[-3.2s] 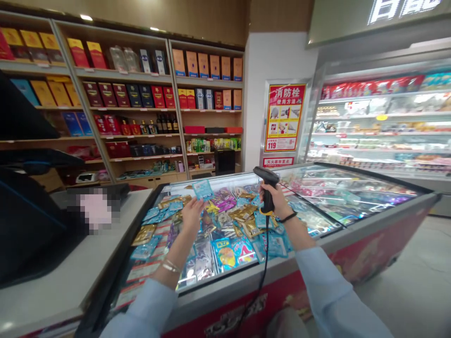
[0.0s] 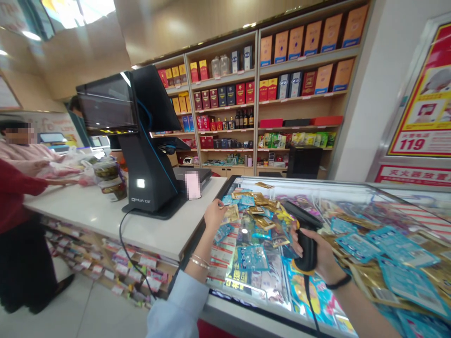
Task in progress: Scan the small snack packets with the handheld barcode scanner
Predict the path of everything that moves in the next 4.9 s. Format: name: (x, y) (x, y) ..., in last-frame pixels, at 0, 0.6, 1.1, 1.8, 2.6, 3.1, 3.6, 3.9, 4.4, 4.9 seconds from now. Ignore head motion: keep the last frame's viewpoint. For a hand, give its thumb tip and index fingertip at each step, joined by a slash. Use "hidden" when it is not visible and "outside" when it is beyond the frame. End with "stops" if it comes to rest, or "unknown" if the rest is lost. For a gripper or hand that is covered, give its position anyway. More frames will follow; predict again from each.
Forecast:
black handheld barcode scanner: (305, 232) (309, 234) (301, 241) (300, 245) (306, 235) outside outside outside outside (427, 287)
gold snack packet: (230, 213) (243, 202) (240, 201) (238, 198) (240, 199) (254, 213) (344, 229) (389, 259) (383, 260) (383, 260)
left hand: (226, 207)/(224, 207) (238, 207)/(237, 200) (232, 202)/(229, 196) (230, 199)/(227, 193) (231, 199)/(229, 197) (244, 210)/(241, 207) (327, 227)/(316, 215) (373, 265)/(368, 245) (374, 254)/(359, 239) (268, 188)/(263, 180)
right hand: (300, 230)/(294, 229) (298, 230)/(297, 234) (292, 243)/(292, 246) (291, 247)/(291, 248) (298, 234)/(296, 236) outside/(431, 257) outside outside outside unknown

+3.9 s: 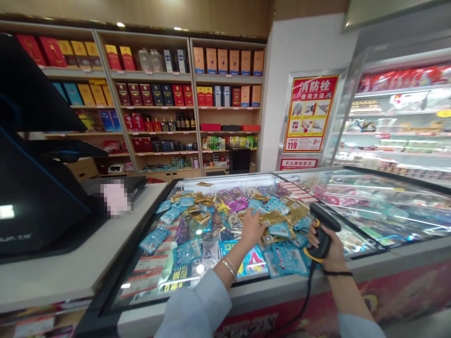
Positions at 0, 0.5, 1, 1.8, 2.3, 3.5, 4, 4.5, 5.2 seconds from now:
black handheld barcode scanner: (323, 230) (321, 230) (280, 227) (218, 221) (220, 218) (213, 226) (213, 226) (215, 224) (297, 201)
blue snack packet: (154, 238) (154, 238) (153, 240) (153, 241) (170, 215) (159, 203) (162, 206) (165, 208) (246, 190)
left hand: (265, 224)/(264, 213) (265, 217)/(260, 210) (197, 187)/(194, 181) (162, 238)/(157, 233) (173, 208)/(169, 208) (162, 200)/(158, 206) unknown

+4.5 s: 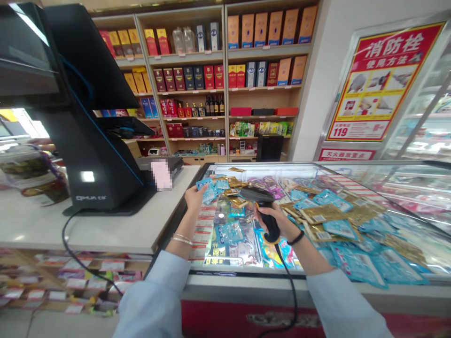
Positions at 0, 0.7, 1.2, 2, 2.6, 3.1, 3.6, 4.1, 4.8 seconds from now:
black handheld barcode scanner: (264, 209) (390, 194) (446, 232) (433, 213) (292, 193) (267, 201) (270, 202) (261, 209) (263, 208)
blue snack packet: (205, 187) (302, 175) (335, 213) stops
blue snack packet: (210, 195) (210, 195) (210, 195) (210, 195) (210, 195) (210, 195) (217, 190) (212, 177) (212, 176)
left hand: (207, 184)/(206, 187) (300, 176)/(292, 166) (336, 212)/(331, 206) (295, 177)/(294, 178) (213, 190)/(214, 189) (203, 194)/(200, 189) (214, 192)/(210, 195) (210, 182)/(207, 185) (210, 182)/(207, 186)
right hand: (258, 209)/(257, 211) (379, 189)/(372, 190) (430, 225)/(429, 225) (416, 207)/(416, 210) (287, 190)/(285, 191) (261, 198)/(262, 200) (263, 200)/(262, 202) (253, 210)/(256, 216) (256, 208)/(257, 212)

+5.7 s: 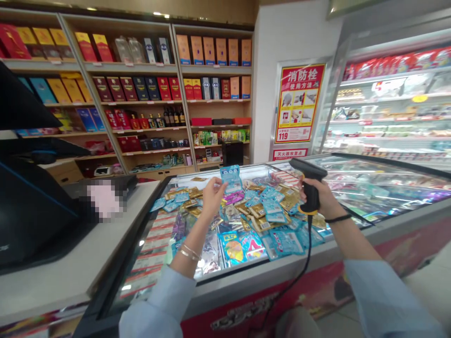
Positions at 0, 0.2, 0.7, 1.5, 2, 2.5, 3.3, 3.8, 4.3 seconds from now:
black handheld barcode scanner: (309, 183) (324, 197) (320, 214) (310, 194) (213, 202) (211, 208) (210, 210) stops
blue snack packet: (231, 178) (250, 195) (254, 209) stops
blue snack packet: hidden hidden hidden hidden (169, 208) (169, 208) (178, 209) (189, 214) (168, 198)
left hand: (227, 184)/(221, 187) (244, 197)/(241, 198) (253, 212)/(252, 206) (184, 170)/(188, 167) (161, 214)/(163, 210) (163, 219)/(170, 216) (176, 213)/(171, 216) (183, 216)/(178, 215) (167, 203)/(158, 198)
right hand: (301, 181)/(301, 182) (316, 192)/(315, 193) (313, 209)/(313, 213) (303, 193)/(303, 193) (207, 200)/(209, 201) (205, 207)/(208, 210) (204, 209)/(207, 211) (202, 211)/(206, 213) (201, 212)/(205, 214)

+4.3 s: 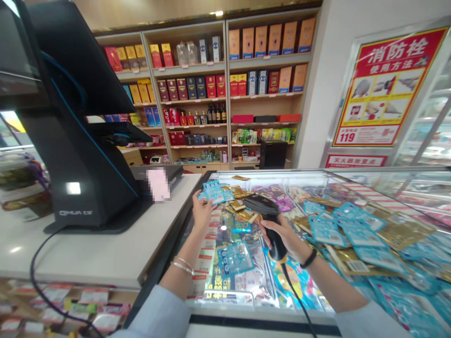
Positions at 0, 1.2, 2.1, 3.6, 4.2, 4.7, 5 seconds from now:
black handheld barcode scanner: (268, 222) (273, 218) (388, 199) (278, 211) (278, 218) stops
blue snack packet: (213, 192) (211, 190) (293, 196) hidden hidden hidden hidden
left hand: (212, 198)/(203, 191) (209, 197)/(207, 194) (289, 202)/(280, 192) (200, 207)/(201, 199) (201, 210)/(202, 207) (203, 207)/(205, 206) (197, 204)/(197, 204)
right hand: (260, 221)/(261, 223) (265, 218)/(265, 223) (373, 191)/(367, 193) (274, 207)/(270, 208) (274, 213)/(269, 215) (274, 214)/(271, 216) (274, 215)/(273, 217)

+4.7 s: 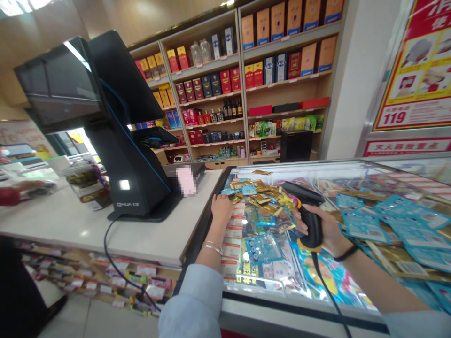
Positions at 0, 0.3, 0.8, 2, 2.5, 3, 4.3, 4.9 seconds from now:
blue snack packet: (228, 192) (229, 194) (229, 195) (229, 193) (233, 200) (240, 200) (233, 182) (240, 185)
left hand: (228, 201)/(229, 200) (222, 197)/(221, 197) (225, 203)/(225, 201) (226, 201)/(226, 200) (227, 205)/(227, 203) (242, 205)/(236, 200) (232, 189)/(228, 190) (238, 192)/(232, 192)

